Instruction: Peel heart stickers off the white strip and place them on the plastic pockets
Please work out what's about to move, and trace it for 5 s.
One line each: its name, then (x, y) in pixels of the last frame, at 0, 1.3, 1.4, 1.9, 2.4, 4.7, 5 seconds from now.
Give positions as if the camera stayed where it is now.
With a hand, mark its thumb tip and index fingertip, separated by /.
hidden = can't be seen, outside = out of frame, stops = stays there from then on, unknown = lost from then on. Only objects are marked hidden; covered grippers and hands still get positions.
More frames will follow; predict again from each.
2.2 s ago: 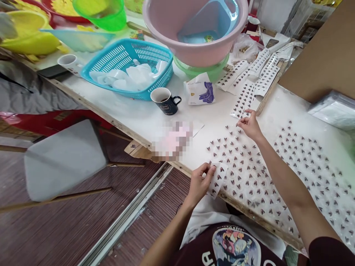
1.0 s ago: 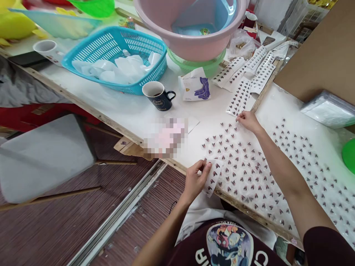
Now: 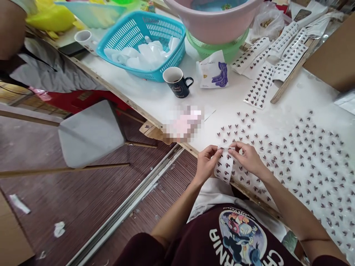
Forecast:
right hand: (229, 150)/(230, 153) (264, 109)/(272, 99) (263, 111)/(270, 100) (261, 114)/(262, 102) (271, 110)/(272, 108) unknown

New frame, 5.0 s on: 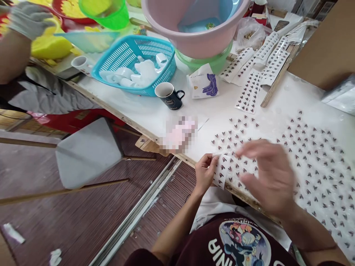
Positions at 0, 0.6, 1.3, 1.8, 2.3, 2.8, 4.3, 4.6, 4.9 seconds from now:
heart sticker: hidden hidden (226, 156) (221, 154) (265, 128) (261, 128) hidden hidden hidden

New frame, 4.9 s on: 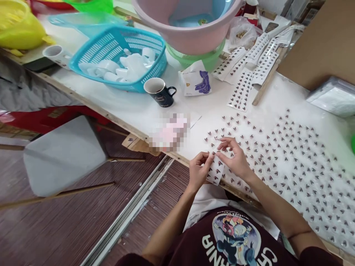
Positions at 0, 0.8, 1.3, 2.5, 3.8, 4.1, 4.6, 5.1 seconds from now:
heart sticker: (215, 154) (270, 128) (266, 129) (272, 124) hidden hidden hidden hidden
heart sticker: hidden hidden hidden hidden (214, 152) (250, 123) (258, 124) (260, 121)
right hand: (218, 152)/(221, 142) (270, 127)/(278, 121) (267, 129)/(271, 121) (274, 122)/(274, 124) (215, 152)/(219, 141) (250, 124)/(258, 117) (259, 122)/(265, 114) (269, 117)/(276, 112)

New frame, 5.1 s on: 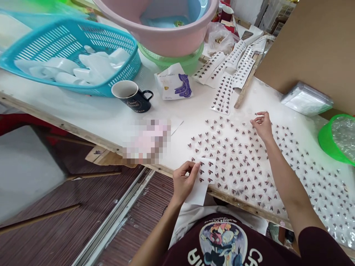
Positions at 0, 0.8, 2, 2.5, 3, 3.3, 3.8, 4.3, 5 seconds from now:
heart sticker: hidden hidden hidden hidden (200, 160) (207, 152) (239, 121) (237, 123) (232, 117)
left hand: (199, 164)/(198, 172) (198, 163)/(197, 172) (198, 163)/(197, 172) (201, 164)/(200, 163) (200, 163)/(198, 171) (200, 163)/(200, 167) stops
right hand: (252, 120)/(258, 115) (249, 124)/(249, 125) (234, 137)/(231, 132) (206, 162)/(208, 165) (204, 159)/(205, 147) (210, 150)/(216, 140) (241, 120)/(246, 112) (239, 121)/(239, 112) (232, 117)/(233, 116)

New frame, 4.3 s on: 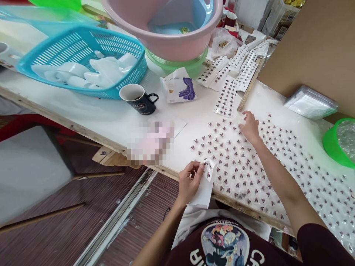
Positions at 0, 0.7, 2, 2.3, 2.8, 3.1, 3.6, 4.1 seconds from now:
heart sticker: (240, 126) (235, 120) hidden hidden hidden hidden hidden hidden
heart sticker: hidden hidden hidden (212, 165) (206, 160) (232, 141) (258, 122) (255, 125)
right hand: (241, 124)/(242, 115) (235, 120)/(235, 119) (213, 165)/(212, 164) (214, 164)/(215, 166) (207, 160)/(211, 148) (235, 138)/(243, 130) (258, 121)/(265, 114) (257, 123)/(259, 114)

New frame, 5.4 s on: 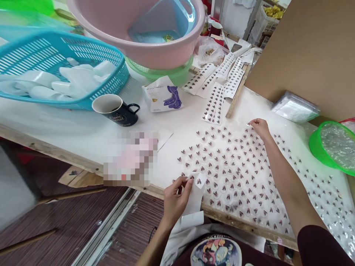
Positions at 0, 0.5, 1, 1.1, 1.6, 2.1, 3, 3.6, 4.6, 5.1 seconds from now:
white sticker strip: (194, 198) (195, 199) (194, 202) (191, 206) (193, 209) (194, 208) (193, 213) (195, 212) (196, 210) (147, 179)
heart sticker: (199, 181) (199, 181) (199, 182) (197, 182) (197, 182) (198, 181) (191, 179) (240, 127) (243, 125) hidden
left hand: (191, 181)/(191, 186) (191, 181)/(192, 186) (190, 181)/(190, 188) (190, 181)/(189, 189) (191, 181)/(191, 186) (190, 181)/(190, 187) (191, 182)/(190, 189) (190, 182)/(189, 191) (191, 181)/(189, 191) (116, 152)/(111, 159)
right hand: (251, 123)/(249, 124) (249, 126)/(248, 126) (214, 155)/(214, 153) (196, 184)/(200, 177) (198, 182)/(199, 185) (199, 182)/(198, 183) (195, 175)/(199, 157) (242, 124)/(250, 117) (244, 124)/(244, 124) (251, 129)/(251, 130)

